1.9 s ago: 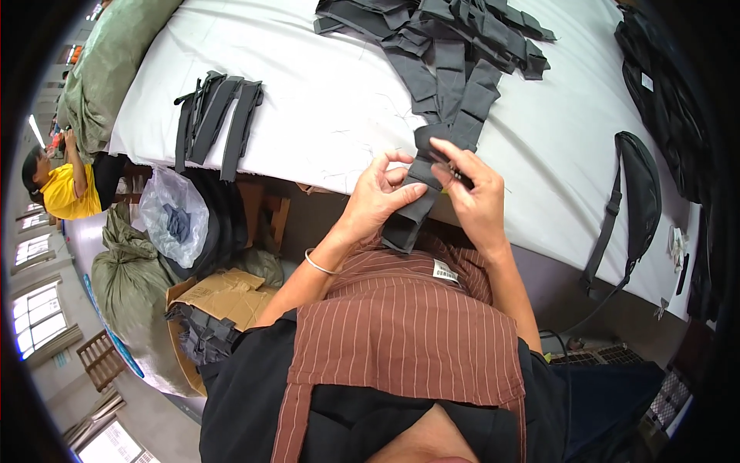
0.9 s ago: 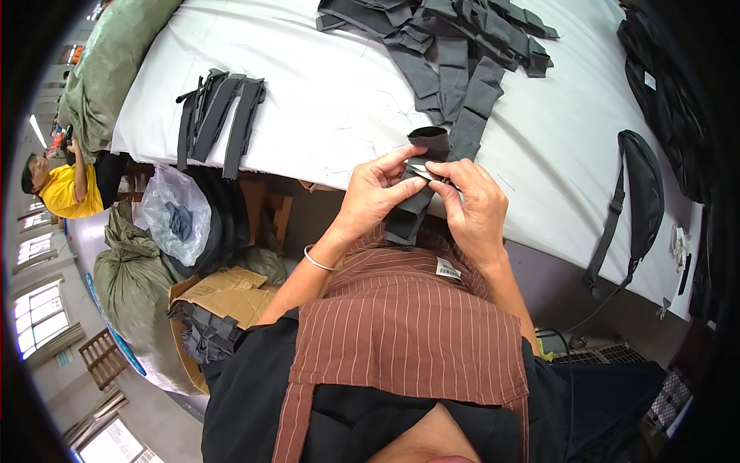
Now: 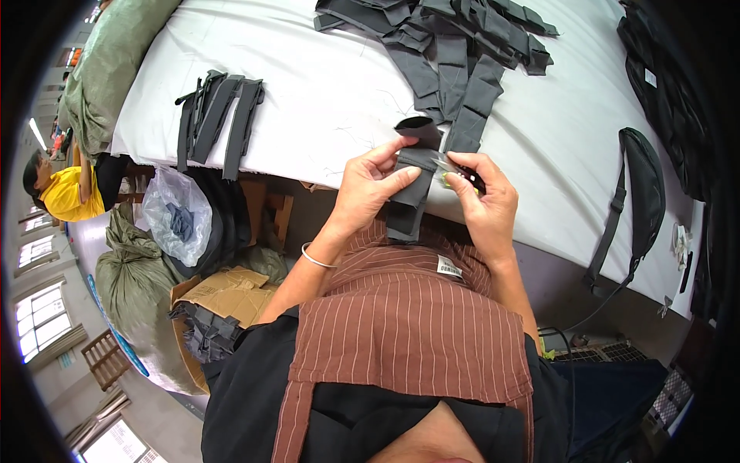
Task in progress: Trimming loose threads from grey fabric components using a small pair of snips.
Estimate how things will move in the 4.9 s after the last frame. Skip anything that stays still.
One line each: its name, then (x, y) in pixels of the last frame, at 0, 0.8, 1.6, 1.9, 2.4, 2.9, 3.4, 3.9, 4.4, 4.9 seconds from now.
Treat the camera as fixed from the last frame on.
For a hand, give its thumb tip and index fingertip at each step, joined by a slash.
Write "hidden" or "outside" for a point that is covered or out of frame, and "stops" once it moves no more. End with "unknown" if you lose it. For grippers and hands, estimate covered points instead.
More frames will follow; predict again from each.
small thread snips with yellow-green ribbon: (458, 171) (450, 172) (486, 137) (482, 133) (453, 195) (463, 171) (460, 162) (447, 166) (450, 163) (474, 159)
grey fabric strip with loops: (412, 182) (408, 178) (435, 177) (431, 176) (418, 183) (415, 189) (417, 193) (416, 200) (416, 201) (415, 124)
left hand: (419, 174)/(416, 140) (413, 168)/(409, 137) (427, 202)/(424, 175) (423, 176)/(415, 160) (411, 159)/(425, 165) (410, 162)/(414, 166) (410, 167)/(414, 173) (415, 175)/(418, 181) (413, 175)/(416, 184) (401, 169)/(408, 157)
right hand: (448, 174)/(453, 161) (443, 177)/(449, 165) (456, 139)/(460, 145) (457, 136)/(456, 140) (455, 192)/(435, 165) (456, 177)/(462, 159) (460, 168)/(465, 160) (449, 170)/(452, 162) (455, 167)/(458, 160) (467, 156)/(466, 141)

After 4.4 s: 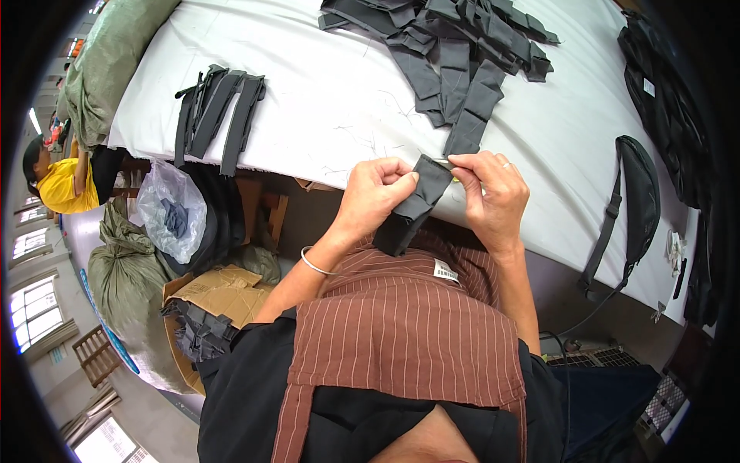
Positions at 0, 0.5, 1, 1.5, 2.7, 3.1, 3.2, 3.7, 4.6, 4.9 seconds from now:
small thread snips with yellow-green ribbon: (450, 166) (474, 162) (450, 154) (451, 175) (466, 165) (461, 149) (465, 151) (473, 175) (445, 168) (442, 169)
grey fabric strip with loops: (415, 203) (416, 126) (424, 130) (416, 132) (415, 136) (425, 135) (420, 137) (415, 142) (427, 149) (430, 152)
left hand: (413, 177)/(415, 185) (401, 170)/(409, 159) (410, 151)/(405, 147) (413, 146)/(402, 155) (409, 145)/(400, 153) (413, 144)/(411, 153) (404, 139)/(427, 149) (418, 164)/(428, 153) (426, 177)/(425, 157) (426, 182)/(426, 160)
right hand: (455, 170)/(458, 162) (467, 159)/(467, 144) (438, 158)/(444, 132) (444, 176)/(452, 166) (448, 168)/(456, 151) (434, 157)/(437, 155) (438, 160)/(440, 157) (451, 178)/(456, 156) (438, 173)/(443, 160) (435, 174)/(440, 163)

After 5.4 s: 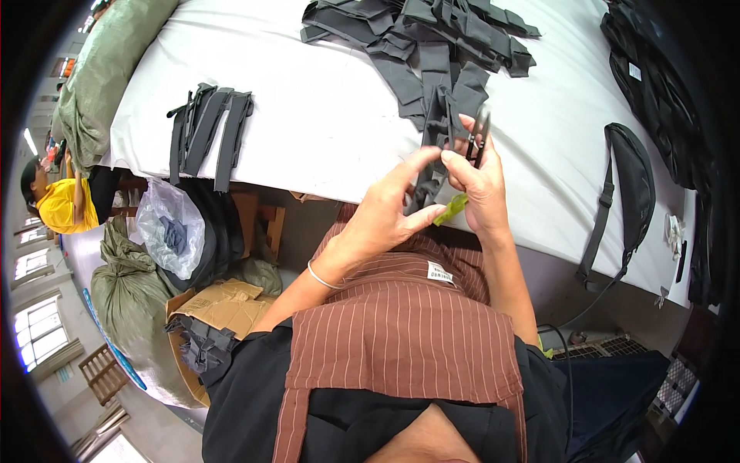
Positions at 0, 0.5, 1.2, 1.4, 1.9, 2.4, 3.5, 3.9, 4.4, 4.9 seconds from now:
small thread snips with yellow-green ribbon: (478, 138) (468, 152) (516, 170) (473, 196) (458, 204) (453, 204) (452, 204) (453, 204) (452, 204) (446, 205)
grey fabric strip with loops: (434, 156) (413, 176) (409, 171) (418, 173) (418, 178) (418, 178) (418, 178) (420, 180) (419, 179) (408, 177)
left hand: (431, 204)/(424, 152) (410, 168)/(397, 125) (422, 169)/(406, 135) (431, 173)/(415, 142) (433, 177)/(416, 147) (431, 178)/(414, 149) (431, 184)/(412, 157) (433, 189)/(413, 160) (431, 186)/(413, 159) (422, 180)/(406, 146)
right hand: (444, 155)/(457, 121) (437, 175)/(434, 132) (496, 175)/(509, 151) (469, 198)/(471, 181) (455, 210)/(462, 199) (451, 210)/(458, 203) (451, 208)/(460, 201) (451, 207)/(459, 201) (452, 206)/(459, 201) (442, 210)/(448, 201)

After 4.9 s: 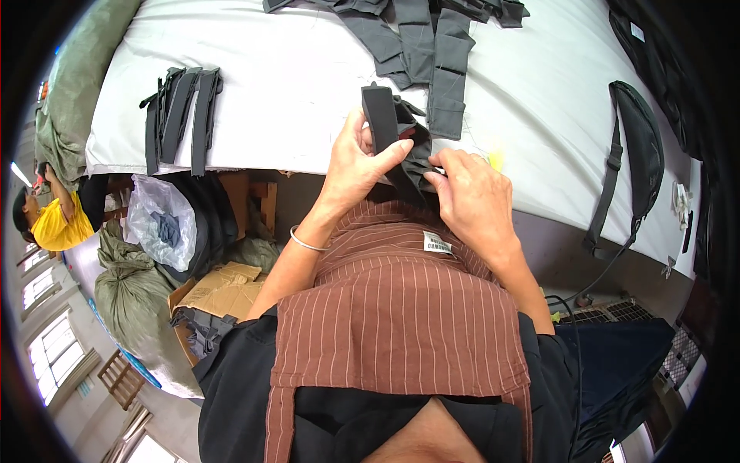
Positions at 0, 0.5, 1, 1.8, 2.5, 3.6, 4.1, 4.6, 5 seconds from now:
small thread snips with yellow-green ribbon: (437, 169) (418, 164) (416, 161) (476, 116) (496, 121) (461, 46) (431, 37) (427, 71) (445, 92)
grey fabric strip with loops: (393, 141) (390, 140) (390, 141) (296, 145) hidden hidden hidden hidden hidden
grey fabric strip with loops: (449, 74) (449, 74) (449, 74) (449, 74) (465, 70) (429, 78) (403, 80) (398, 124) (404, 135)
left hand: (408, 144)/(388, 108) (406, 146)/(385, 110) (405, 146)/(385, 110) (282, 158)/(286, 113) (341, 103)/(349, 84) (433, 105)/(412, 84) (412, 102)/(391, 79) (418, 127)/(415, 111) (423, 145)/(413, 121)
right hand: (434, 175)/(439, 165) (431, 167)/(432, 164) (421, 165)/(429, 164) (445, 128)/(463, 101) (473, 118)/(473, 94) (454, 49)/(441, 29) (430, 38)/(422, 24) (404, 86)/(397, 48) (426, 99)/(417, 68)

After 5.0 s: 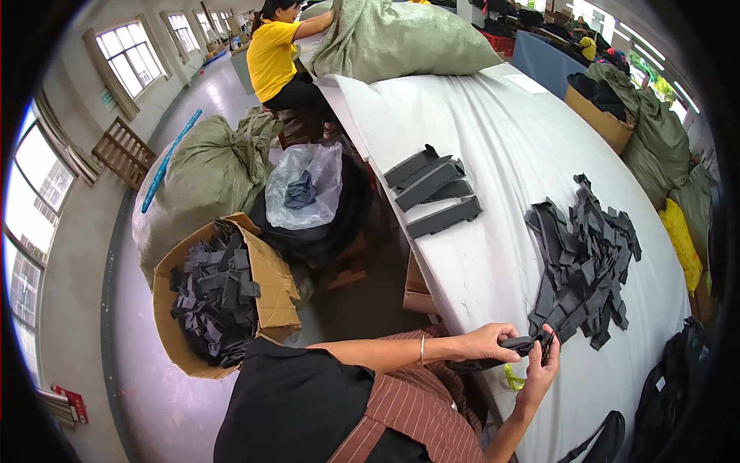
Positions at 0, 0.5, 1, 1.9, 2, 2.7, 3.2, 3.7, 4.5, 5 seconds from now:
small thread snips with yellow-green ribbon: (546, 347) (546, 342) (527, 345) (528, 334) (527, 335) (523, 335) (498, 354) (490, 352) (504, 353) (511, 344)
grey fabric strip with loops: (509, 348) (491, 333) (494, 330) (489, 333) (488, 335) (490, 343) (493, 320) (490, 326) (491, 314) (493, 313)
left hand: (515, 361)/(517, 347) (496, 315)/(498, 334) (500, 303)/(508, 327) (497, 306)/(501, 327) (496, 307)/(502, 328) (502, 317)/(507, 331) (502, 294)/(508, 310) (499, 303)/(507, 313) (496, 289)/(504, 305) (499, 289)/(511, 301)
right hand: (536, 343)/(546, 326) (538, 336)/(552, 320) (522, 346)/(531, 335) (524, 338)/(532, 330) (526, 339)/(533, 332) (520, 334)/(525, 331) (495, 353)/(500, 350) (487, 352)/(493, 348) (499, 352)/(504, 343) (508, 347)/(511, 333)

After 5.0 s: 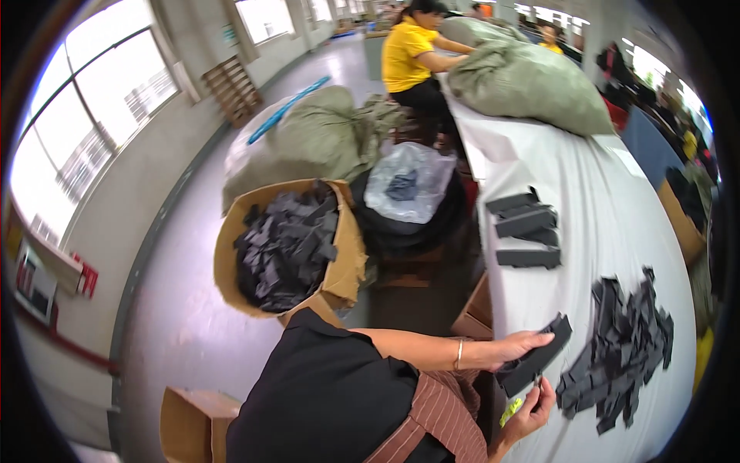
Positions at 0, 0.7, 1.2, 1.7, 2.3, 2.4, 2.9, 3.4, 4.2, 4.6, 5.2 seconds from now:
small thread snips with yellow-green ribbon: (538, 390) (540, 376) (536, 382) (530, 391) (539, 418) (540, 427) (539, 434) (535, 410) (540, 424) (549, 433) (571, 443)
grey fabric strip with loops: (534, 355) (517, 351) (519, 353) (516, 353) (547, 372) (551, 381) (546, 400) (547, 385) (554, 391) (553, 395) (554, 409)
left hand: (551, 333)/(553, 350) (532, 329)/(536, 341) (534, 328)/(535, 345) (531, 329)/(535, 346) (563, 345)/(555, 370) (568, 356)/(559, 379) (566, 377)/(556, 398) (565, 367)/(558, 385) (562, 392)/(552, 405) (537, 414)/(545, 408) (531, 413)/(536, 403)
right hand: (535, 391)/(542, 380) (537, 383)/(540, 373) (532, 388)/(539, 377) (527, 394)/(535, 382) (533, 417)/(546, 411) (535, 423)/(547, 418) (536, 431)/(544, 431) (533, 409)/(541, 407) (531, 419)/(547, 408) (544, 415)/(547, 416) (566, 422)/(562, 427)

